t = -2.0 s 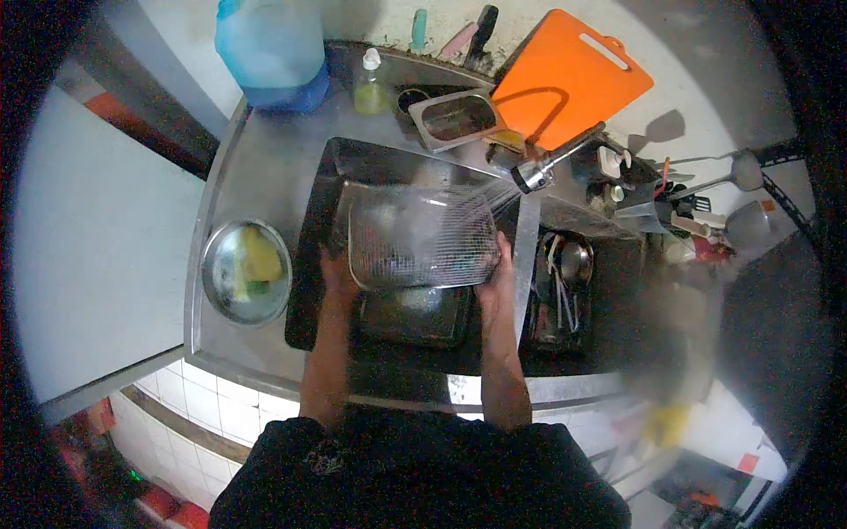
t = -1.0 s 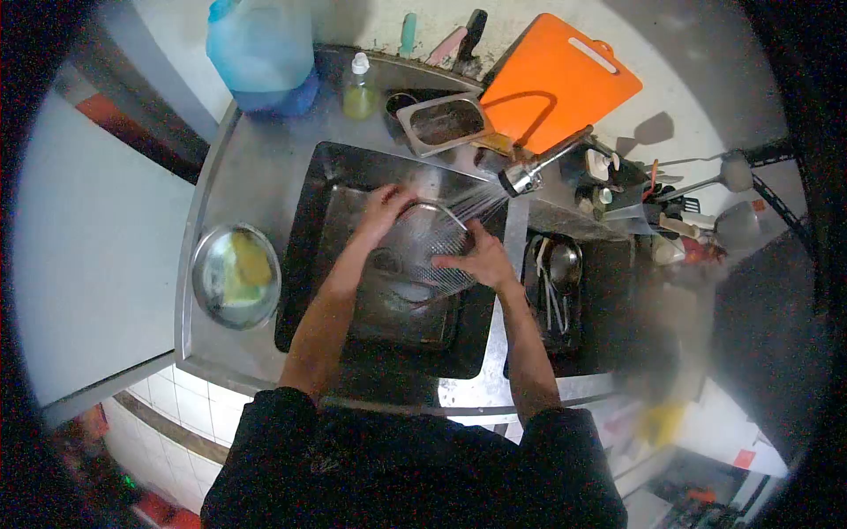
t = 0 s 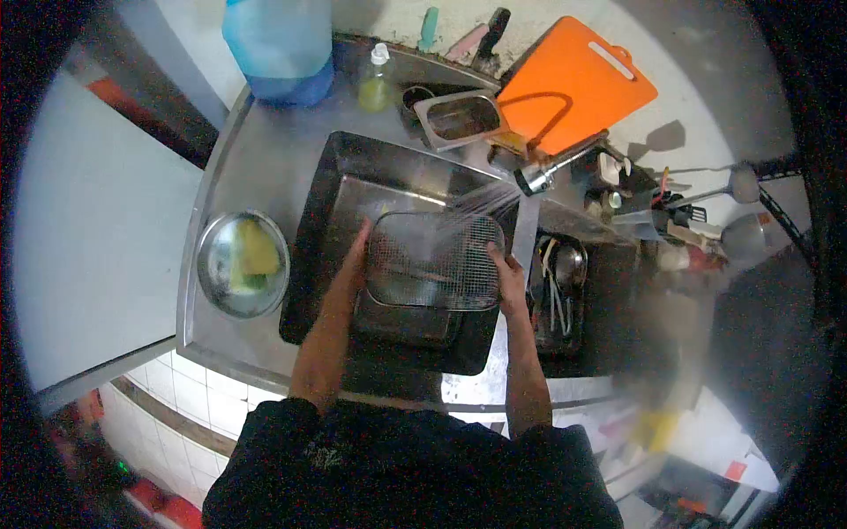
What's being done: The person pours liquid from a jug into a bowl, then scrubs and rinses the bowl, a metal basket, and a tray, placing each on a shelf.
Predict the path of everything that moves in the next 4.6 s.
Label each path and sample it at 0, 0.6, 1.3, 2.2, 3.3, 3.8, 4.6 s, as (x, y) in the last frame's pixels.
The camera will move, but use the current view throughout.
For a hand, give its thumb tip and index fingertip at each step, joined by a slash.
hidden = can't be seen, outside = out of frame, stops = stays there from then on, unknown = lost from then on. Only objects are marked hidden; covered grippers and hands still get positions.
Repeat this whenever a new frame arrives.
wire mesh basket: (434, 261) (425, 228) (425, 235) (404, 289) hidden hidden hidden
left hand: (364, 216)/(383, 226) (342, 210)/(366, 210) (356, 234)/(369, 220) (318, 219)/(323, 206) (162, 359)/(162, 304) unknown
right hand: (494, 246)/(490, 249) (489, 204)/(490, 199) (502, 213)/(497, 199) (454, 270)/(415, 283) unknown

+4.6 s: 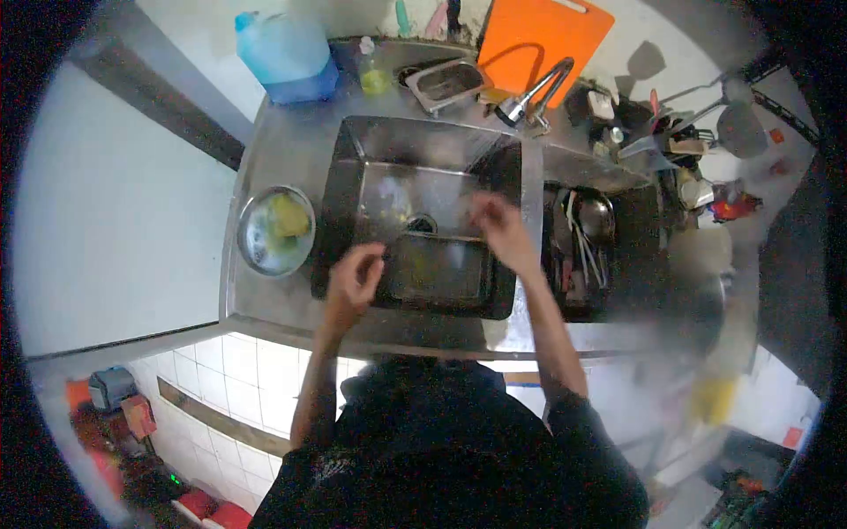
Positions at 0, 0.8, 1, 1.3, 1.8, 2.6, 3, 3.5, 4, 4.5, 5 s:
rectangular steel tray: (437, 268) (425, 256) (456, 232) (442, 188) (438, 187) (405, 188) (435, 194) (448, 198) (418, 189) (435, 200) (433, 194)
left hand: (379, 259)/(376, 242) (387, 255)/(379, 248) (399, 240)/(390, 239) (418, 206)/(421, 206) (414, 212)/(418, 214) (393, 207)/(392, 204) (405, 202)/(401, 204) (428, 214)/(411, 198) (432, 187)/(436, 183) (369, 203)/(396, 199) (357, 188)/(372, 192)
right hand: (477, 214)/(476, 201) (460, 240)/(471, 235) (483, 195)/(489, 192) (486, 197)/(499, 177) (411, 161)/(408, 138) (459, 209)/(455, 189) (470, 216)/(482, 206) (482, 224)/(493, 218) (434, 198)/(439, 175) (451, 177)/(457, 158) (490, 156)/(488, 167)

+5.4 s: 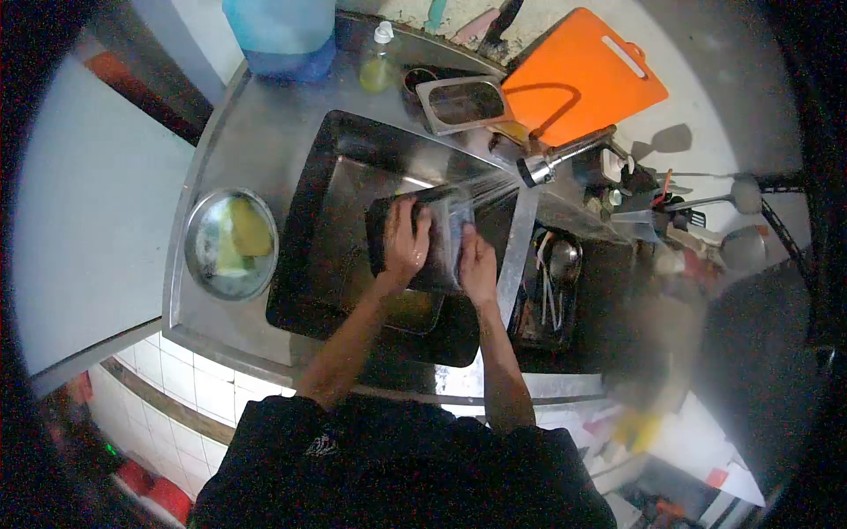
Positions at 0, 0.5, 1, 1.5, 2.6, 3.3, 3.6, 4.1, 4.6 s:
rectangular steel tray: (422, 238) (409, 233) (426, 215) (441, 245) (418, 238) (415, 228) (426, 210) (409, 240) (381, 270)
left hand: (424, 206)/(410, 194) (456, 226)/(449, 203) (404, 219)/(417, 224) (371, 199)/(381, 198) (389, 260)/(388, 260) (449, 251)/(449, 217) (400, 251)/(388, 213) (369, 268)/(362, 255) (343, 307)/(339, 287)
right hand: (471, 226)/(461, 243) (468, 215)/(453, 229) (458, 231)/(449, 224) (493, 268)/(480, 256) (440, 199)/(446, 187) (444, 259)/(457, 233) (444, 241)/(445, 235) (433, 242)/(441, 213) (404, 250)/(417, 210)

